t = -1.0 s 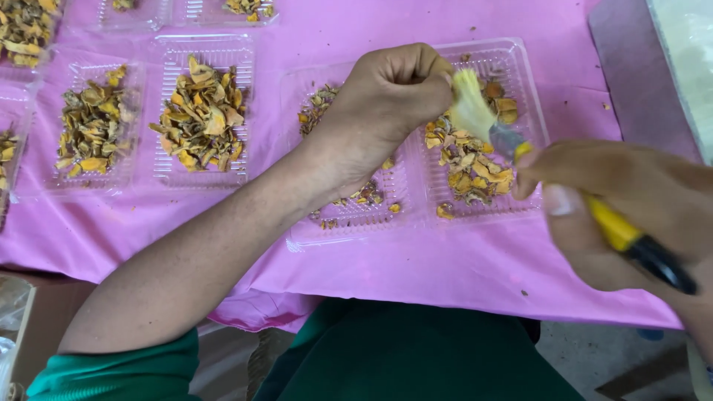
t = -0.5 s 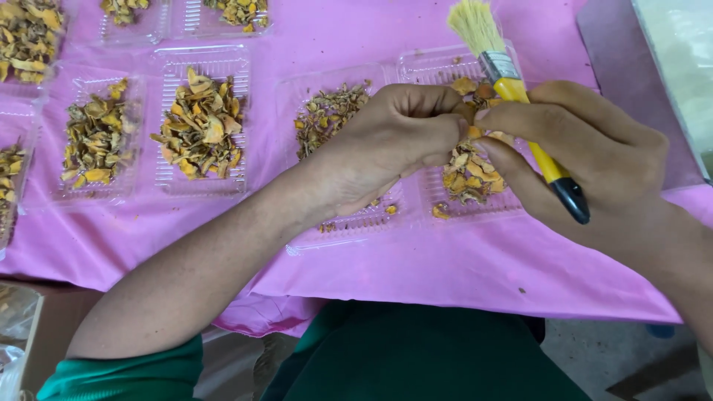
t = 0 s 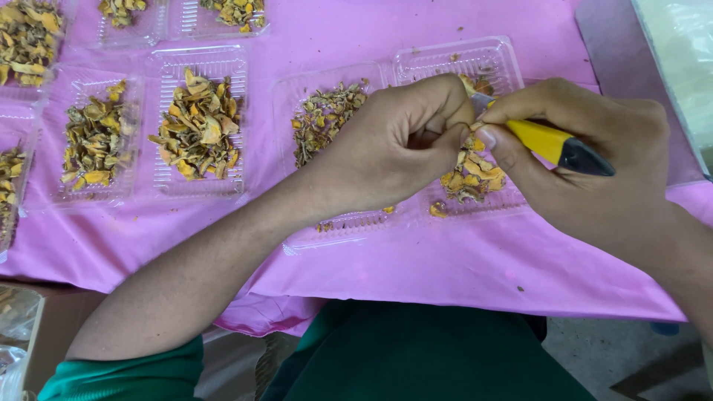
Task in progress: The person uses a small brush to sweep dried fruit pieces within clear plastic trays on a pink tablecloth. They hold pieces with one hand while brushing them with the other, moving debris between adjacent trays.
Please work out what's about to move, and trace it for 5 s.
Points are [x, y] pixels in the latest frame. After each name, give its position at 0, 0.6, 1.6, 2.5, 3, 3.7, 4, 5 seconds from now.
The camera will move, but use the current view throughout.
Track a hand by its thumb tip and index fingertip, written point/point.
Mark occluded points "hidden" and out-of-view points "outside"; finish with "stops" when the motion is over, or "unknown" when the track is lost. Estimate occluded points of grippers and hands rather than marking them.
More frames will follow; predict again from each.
small brush with yellow and black handle: [529, 134] [576, 156] [556, 132] [514, 127] [514, 131] [566, 137] [591, 118] [589, 168]
orange-brown dried fruit slice: [474, 127] [434, 77] hidden hidden hidden hidden hidden hidden
small pale dried fruit piece: hidden hidden hidden hidden [464, 154] [452, 121] [447, 103] [440, 90]
left hand: [464, 133]/[452, 148] [431, 86]/[400, 101] [372, 154]/[340, 163] [398, 151]/[388, 165] [460, 143]/[442, 166] [444, 127]/[427, 148] [435, 107]/[432, 128] [426, 92]/[428, 109]
right hand: [485, 128]/[489, 120] [558, 171]/[523, 129] [535, 121]/[508, 99] [494, 150]/[475, 141] [467, 151]/[475, 143] [559, 153]/[525, 136] [630, 169]/[590, 120] [566, 164]/[556, 196]

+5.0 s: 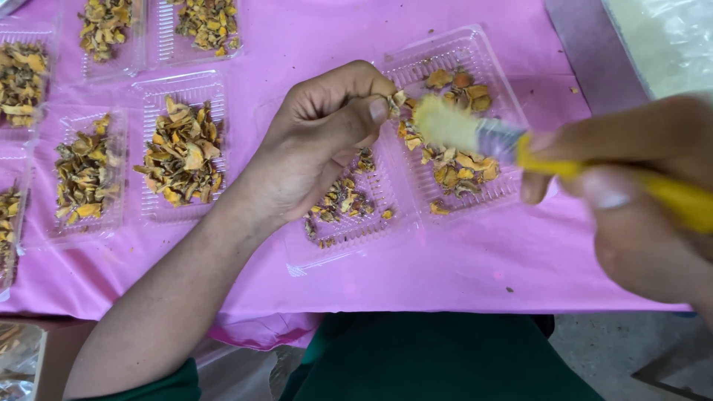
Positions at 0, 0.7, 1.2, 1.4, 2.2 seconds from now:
small brush with yellow and black handle: [563, 163] [567, 131] [551, 150] [543, 149] [540, 156]
left hand: [383, 106]/[388, 122] [302, 79]/[307, 86] [343, 134]/[351, 147] [338, 138]/[349, 151] [286, 115]/[322, 95]
right hand: [539, 161]/[534, 193] [564, 128]/[538, 97] [534, 135]/[510, 121] [522, 134]/[503, 125] [516, 142]/[498, 132]

